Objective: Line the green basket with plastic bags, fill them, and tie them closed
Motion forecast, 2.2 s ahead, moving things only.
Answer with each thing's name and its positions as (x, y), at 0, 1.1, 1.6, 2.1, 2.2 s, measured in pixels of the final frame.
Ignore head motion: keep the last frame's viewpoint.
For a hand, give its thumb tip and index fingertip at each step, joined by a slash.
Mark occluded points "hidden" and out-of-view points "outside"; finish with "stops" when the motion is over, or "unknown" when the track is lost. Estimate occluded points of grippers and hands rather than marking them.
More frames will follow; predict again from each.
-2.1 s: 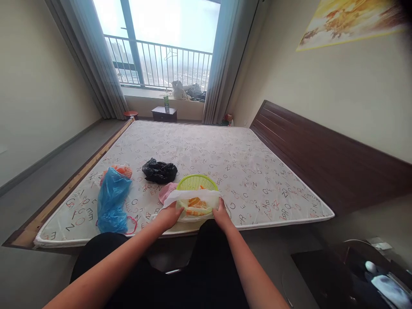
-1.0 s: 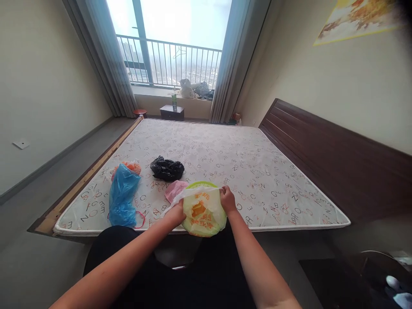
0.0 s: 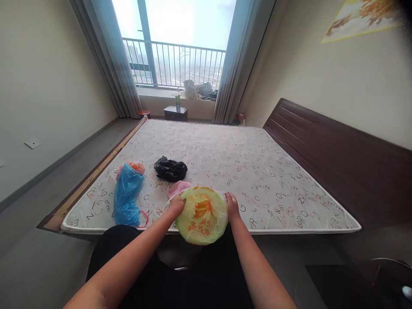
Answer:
green plastic basket: (202, 215) (189, 214) (182, 225) stops
white plastic bag with orange print: (202, 215) (190, 214) (184, 225) stops
right hand: (226, 193)/(222, 196) (208, 211)/(207, 209) (204, 218)/(203, 217) (206, 220)/(204, 217) (207, 220)/(205, 217)

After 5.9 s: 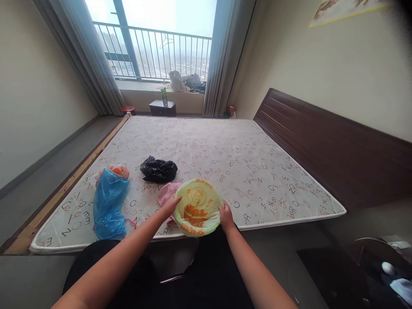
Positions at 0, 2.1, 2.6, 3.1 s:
green plastic basket: (198, 208) (200, 216) stops
black plastic bag: (158, 170) hidden (195, 230) (183, 220)

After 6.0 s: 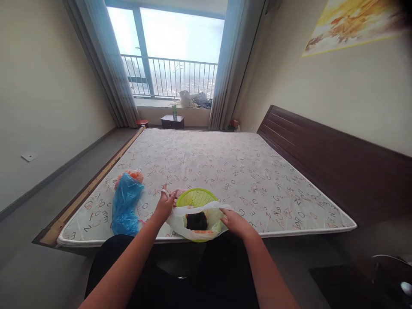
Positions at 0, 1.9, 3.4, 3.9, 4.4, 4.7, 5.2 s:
white plastic bag with orange print: (197, 225) (204, 228) (201, 232) (201, 230) (197, 229) (192, 227) (194, 225)
black plastic bag: (196, 221) (201, 222) (205, 226) (203, 226) (201, 224) (196, 229) (197, 229)
left hand: (176, 192)/(166, 183) (199, 212)/(203, 205) (206, 218)/(209, 220) (204, 216)/(205, 220) (199, 205)/(198, 207) stops
right hand: (220, 217)/(216, 209) (213, 209)/(207, 203) (208, 209)/(199, 203) (207, 208)/(205, 210) (207, 209)/(203, 207) (197, 217)/(193, 214) (195, 219)/(193, 219)

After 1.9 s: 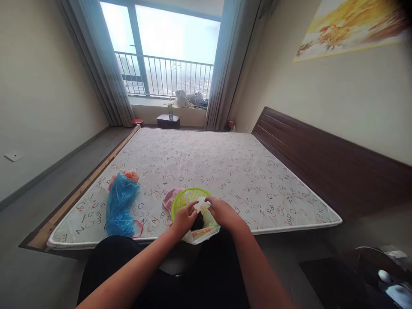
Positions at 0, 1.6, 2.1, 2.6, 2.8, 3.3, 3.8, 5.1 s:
white plastic bag with orange print: (201, 227) (199, 230) (198, 229) (194, 228) (190, 226) (192, 224) stops
left hand: (196, 212)/(200, 204) (202, 217)/(206, 219) (201, 215)/(201, 219) (196, 204)/(195, 206) (190, 204)/(191, 205) (193, 204)/(194, 207) (195, 207)/(194, 207) (191, 205)/(188, 209)
right hand: (210, 208)/(204, 202) (204, 208)/(196, 202) (203, 208)/(202, 209) (204, 208)/(200, 206) (194, 216)/(190, 213) (192, 218)/(190, 218) (193, 216)/(189, 214) (195, 217)/(191, 218)

